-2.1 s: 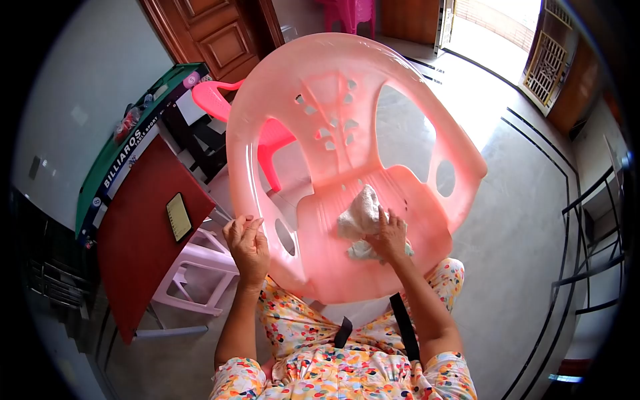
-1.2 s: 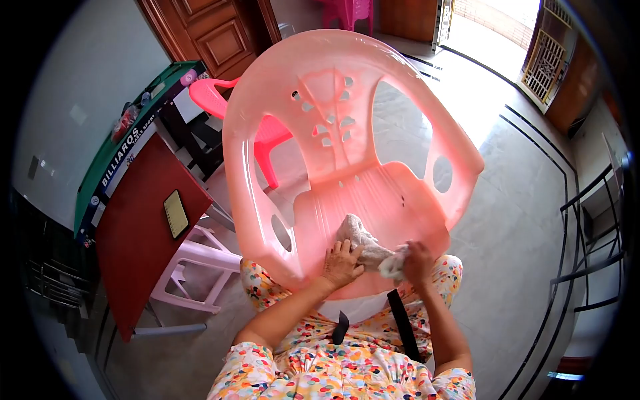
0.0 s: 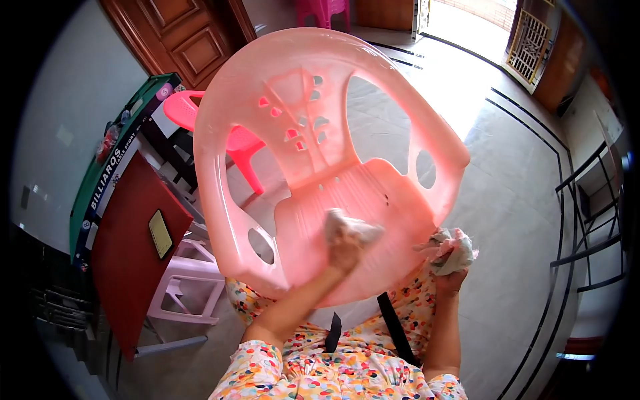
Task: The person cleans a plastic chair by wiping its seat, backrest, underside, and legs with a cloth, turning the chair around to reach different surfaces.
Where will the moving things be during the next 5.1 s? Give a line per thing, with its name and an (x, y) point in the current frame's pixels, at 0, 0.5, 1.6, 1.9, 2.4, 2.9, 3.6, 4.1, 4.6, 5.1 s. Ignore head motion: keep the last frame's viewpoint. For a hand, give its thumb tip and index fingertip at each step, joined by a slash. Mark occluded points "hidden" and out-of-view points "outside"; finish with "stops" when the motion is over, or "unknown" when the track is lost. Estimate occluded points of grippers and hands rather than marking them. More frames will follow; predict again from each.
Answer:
off-white wiping cloth: (350, 228) (339, 190) (313, 249) (405, 238) (360, 215) (351, 208) (344, 221) (324, 249) (426, 219) (310, 254)
green and pink rag: (451, 251) (451, 250) (451, 250) (449, 250) (434, 251) (353, 242) (133, 257) stops
left hand: (355, 243)/(352, 236) (336, 198)/(333, 192) (323, 263)/(317, 256) (398, 256)/(400, 246) (393, 248)/(390, 232) (327, 230)/(330, 222) (129, 250)/(119, 246) (231, 233)/(208, 216) stops
right hand: (464, 249)/(455, 232) (463, 248)/(452, 236) (461, 249)/(453, 238) (455, 250)/(448, 240) (444, 250)/(433, 240) (402, 245)/(378, 238) (376, 219)/(379, 210) (324, 262)/(320, 249) (429, 227)/(436, 213) (308, 283)/(299, 268)

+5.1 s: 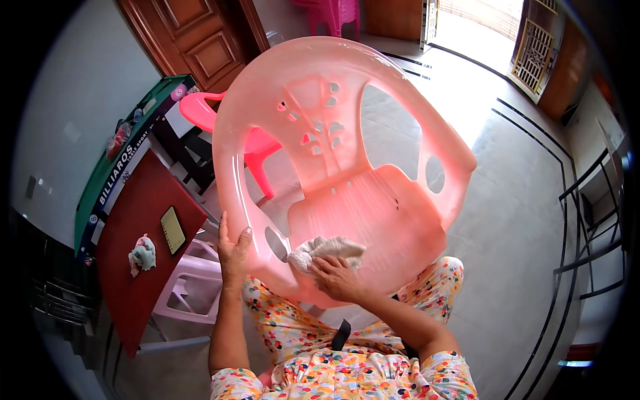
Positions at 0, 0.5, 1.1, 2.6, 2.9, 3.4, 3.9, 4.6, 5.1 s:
pale pink plastic armchair: (339, 184) (338, 182) (339, 179) (339, 184) (339, 184) (338, 183) (338, 184) (341, 180) (349, 173)
off-white wiping cloth: (325, 253) (389, 185) (298, 214) (393, 228) (325, 293) (399, 244) (348, 253) (297, 249) (246, 180)
left hand: (247, 230)/(227, 214) (249, 230)/(227, 214) (248, 232)/(226, 215) (247, 230)/(228, 216) (245, 229)/(229, 215) (246, 229)/(228, 214) (247, 230)/(227, 215) (237, 233)/(255, 234) (256, 222)/(273, 221)
right hand: (320, 283)/(312, 268) (395, 198)/(399, 184) (297, 228)/(286, 215) (395, 233)/(397, 218) (322, 309)/(312, 294) (411, 243)/(405, 229) (350, 255)/(338, 238) (290, 270)/(295, 231) (248, 188)/(253, 152)

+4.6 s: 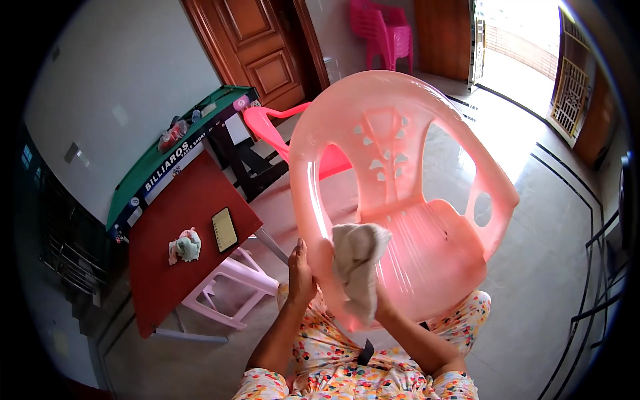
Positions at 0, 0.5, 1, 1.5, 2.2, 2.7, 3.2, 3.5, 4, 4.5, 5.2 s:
pale pink plastic armchair: (392, 210) (398, 203) (396, 203) (406, 202) (414, 202) (421, 199) (418, 200) (427, 194) (461, 180) (481, 177) (484, 174)
off-white wiping cloth: (357, 262) (320, 194) (336, 239) (341, 221) (365, 279) (392, 228) (356, 221) (376, 231) (461, 223) (471, 193) (421, 286)
left hand: (299, 241)/(315, 246) (323, 234)/(338, 235) (306, 232)/(332, 247) (303, 232)/(339, 226) (333, 228)/(343, 223) (346, 233)/(344, 225) (347, 241)/(342, 234) (364, 226)/(361, 223) (444, 169)/(436, 165) (471, 136)/(462, 136) (485, 127)/(468, 125)
right hand: (345, 282)/(353, 248) (320, 202)/(329, 171) (339, 248)/(339, 219) (338, 220)/(348, 196) (356, 298)/(379, 274) (388, 242)/(392, 225) (359, 225)/(358, 221) (377, 238)/(376, 237) (469, 226)/(466, 216) (474, 196)/(476, 196) (427, 275)/(430, 276)

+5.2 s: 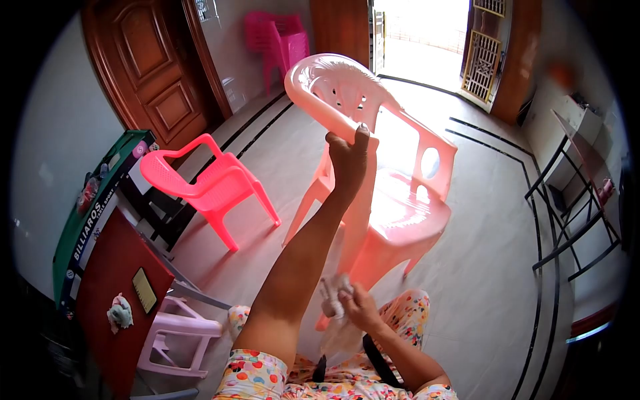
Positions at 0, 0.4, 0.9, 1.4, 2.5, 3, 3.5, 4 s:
off-white wiping cloth: (338, 305) (378, 217) (349, 269) (360, 288) (331, 309) (355, 282) (360, 228) (316, 326)
right hand: (340, 294)/(345, 292) (385, 213)/(405, 203) (347, 268)/(362, 256) (361, 292)/(368, 272) (332, 312)/(331, 311) (360, 289)/(363, 263) (358, 233)/(377, 212) (328, 323)/(325, 313)

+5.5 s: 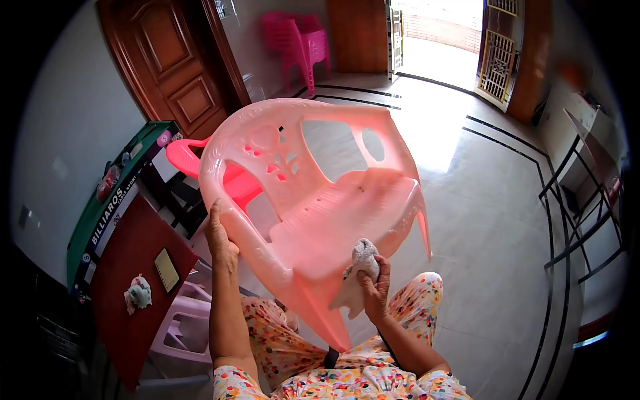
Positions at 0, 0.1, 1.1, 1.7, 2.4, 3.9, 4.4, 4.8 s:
pale pink plastic armchair: (315, 207) (312, 209) (310, 212) (312, 211) (307, 212) (305, 214) stops
off-white wiping cloth: (358, 272) (352, 272) (410, 204) (308, 291) (387, 224) (330, 263) (315, 270) (401, 210)
left hand: (214, 203)/(222, 201) (215, 205)/(220, 205) (205, 221)/(211, 218) (204, 219)/(209, 217) (205, 215)/(209, 213) stops
right hand: (361, 273)/(375, 256) (355, 275)/(368, 259) (413, 198)/(419, 186) (307, 305)/(295, 292) (387, 222)/(395, 208) (327, 277)/(322, 260) (321, 279)/(310, 267) (403, 198)/(410, 187)

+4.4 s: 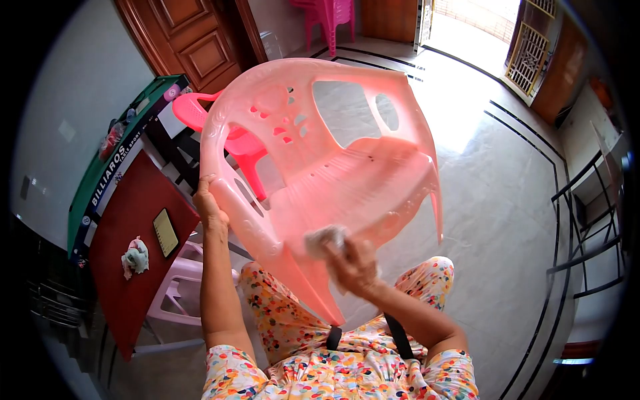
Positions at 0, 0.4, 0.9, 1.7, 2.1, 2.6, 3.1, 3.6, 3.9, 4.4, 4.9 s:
off-white wiping cloth: (330, 245) (427, 188) (325, 248) (404, 209) (312, 259) (387, 218) (363, 226) (353, 235) (412, 209) (323, 249) (409, 214)
right hand: (335, 255)/(325, 242) (430, 176)/(438, 164) (321, 265)/(311, 249) (412, 210)/(416, 189) (297, 282)/(281, 270) (390, 217)/(392, 199) (375, 226)/(376, 207) (354, 246)/(350, 226) (424, 209)/(429, 192) (322, 264)/(315, 245) (419, 211)/(419, 193)

